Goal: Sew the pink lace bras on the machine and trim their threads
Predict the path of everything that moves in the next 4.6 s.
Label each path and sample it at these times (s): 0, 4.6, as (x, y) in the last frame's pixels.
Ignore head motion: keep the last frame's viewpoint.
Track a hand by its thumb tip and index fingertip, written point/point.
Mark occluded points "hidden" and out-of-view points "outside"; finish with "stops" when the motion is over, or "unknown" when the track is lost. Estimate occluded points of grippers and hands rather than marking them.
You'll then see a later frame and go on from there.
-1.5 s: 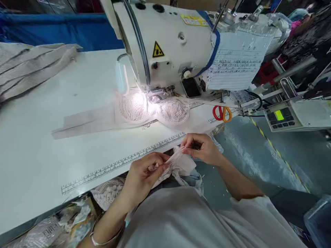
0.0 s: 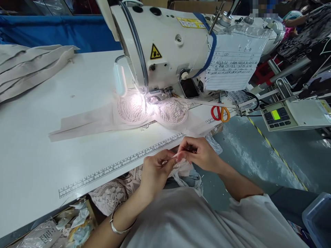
left hand: (179, 156)/(177, 162) (139, 129)/(150, 122)

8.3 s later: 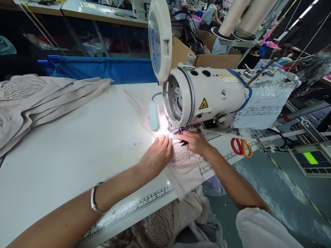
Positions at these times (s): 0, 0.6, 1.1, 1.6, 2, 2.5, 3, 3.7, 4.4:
pink lace bra: (171, 139) (170, 138) (168, 137) (168, 135) (168, 137) (166, 137) (164, 137) (162, 135) (161, 132)
left hand: (164, 152)/(171, 140) (160, 150)/(171, 139) (161, 143)/(170, 136) (162, 142)/(169, 138) (169, 148)/(173, 150) (171, 145)/(173, 146) (165, 140)/(167, 143) (167, 144)/(170, 144) (169, 145)/(170, 144)
right hand: (187, 138)/(174, 136) (188, 139)/(174, 136) (186, 139)/(174, 136) (182, 139)/(174, 138) (185, 140)/(175, 139) (183, 138)/(175, 142) stops

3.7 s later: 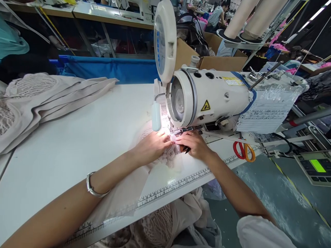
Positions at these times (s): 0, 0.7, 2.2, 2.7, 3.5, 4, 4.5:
pink lace bra: (164, 136) (163, 132) (155, 131) (148, 123) (144, 114) stops
small black thread snips: (187, 149) (184, 148) (187, 148) (186, 146) (188, 158) (191, 159) (176, 190)
left hand: (168, 144)/(171, 144) (170, 146)/(171, 145) (167, 144)/(174, 142) (161, 137)/(170, 136) unknown
right hand: (181, 142)/(174, 143) (183, 141)/(174, 143) (188, 142)/(177, 144) (188, 141)/(178, 143) (190, 151)/(181, 156) (189, 151)/(182, 156) (171, 198)/(168, 214)

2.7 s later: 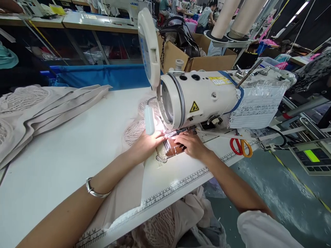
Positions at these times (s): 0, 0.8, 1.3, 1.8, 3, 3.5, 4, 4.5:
pink lace bra: (142, 127) (137, 118) stops
pink lace bra: hidden hidden hidden (150, 186) (157, 190) (158, 198) (154, 197) (155, 198)
small black thread snips: (183, 147) (185, 159) (188, 160) (173, 192) (170, 178) (169, 200) (163, 198) (163, 201)
right hand: (184, 141)/(175, 145) (187, 151)/(178, 157) (186, 152)/(179, 158) (169, 200)/(166, 218) (164, 180)/(173, 186) (161, 206)/(178, 204) (150, 209)/(166, 207) (155, 204)/(167, 206)

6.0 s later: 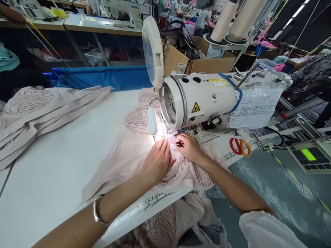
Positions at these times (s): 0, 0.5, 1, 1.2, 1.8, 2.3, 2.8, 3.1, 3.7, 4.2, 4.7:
pink lace bra: (178, 164) (178, 164) (178, 165) (178, 165) (179, 164) (179, 166) (176, 164) (176, 165) (175, 157) (175, 155) (174, 153)
small black thread snips: (179, 144) (176, 147) (175, 150) (175, 149) (177, 144) (176, 148) (181, 147) (187, 164) (180, 149) (180, 146) (180, 146)
left hand: (174, 156)/(170, 143) (174, 157)/(171, 150) (175, 157)/(173, 142) (174, 156)/(172, 141) (174, 156)/(172, 144) (165, 158)/(175, 152) (170, 155)/(168, 151) (173, 160)/(173, 152) (172, 156)/(171, 152) (170, 155)/(171, 148) (170, 155)/(171, 145)
right hand: (177, 143)/(178, 146) (176, 142)/(174, 143) (176, 145)/(171, 142) (177, 145)/(170, 139) (178, 143)/(176, 141) (177, 144)/(171, 141) (180, 145)/(177, 146) (183, 157)/(187, 163) (185, 148)/(172, 139) (185, 145)/(173, 140) (183, 142)/(172, 142)

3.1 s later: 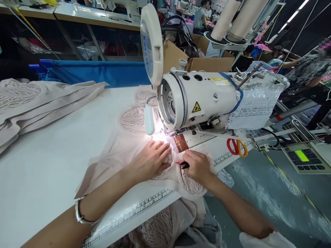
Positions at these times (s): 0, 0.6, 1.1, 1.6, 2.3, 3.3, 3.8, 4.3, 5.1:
pink lace bra: (134, 116) (134, 116) (134, 116) (134, 116) (134, 116) (134, 116) (134, 116) (129, 118) (45, 108)
pink lace bra: (173, 165) (172, 157) (172, 155) (171, 153) (173, 153) (170, 146) stops
small black thread snips: (185, 165) (177, 149) (178, 147) (178, 146) (186, 153) (178, 144) (175, 175) (137, 210) (127, 128)
left hand: (170, 160)/(170, 152) (169, 157)/(168, 153) (167, 156)/(168, 149) (168, 156)/(168, 145) (168, 154)/(169, 144) (165, 148)/(166, 141) (125, 113)/(115, 114) (115, 101)/(116, 107) outside/(52, 80)
right hand: (180, 157)/(184, 163) (182, 148)/(169, 139) (183, 145)/(170, 140) (181, 142)/(169, 142) (187, 145)/(177, 144) (183, 139)/(171, 140) (171, 165)/(169, 163) (132, 204)/(130, 202) (129, 117)/(126, 125)

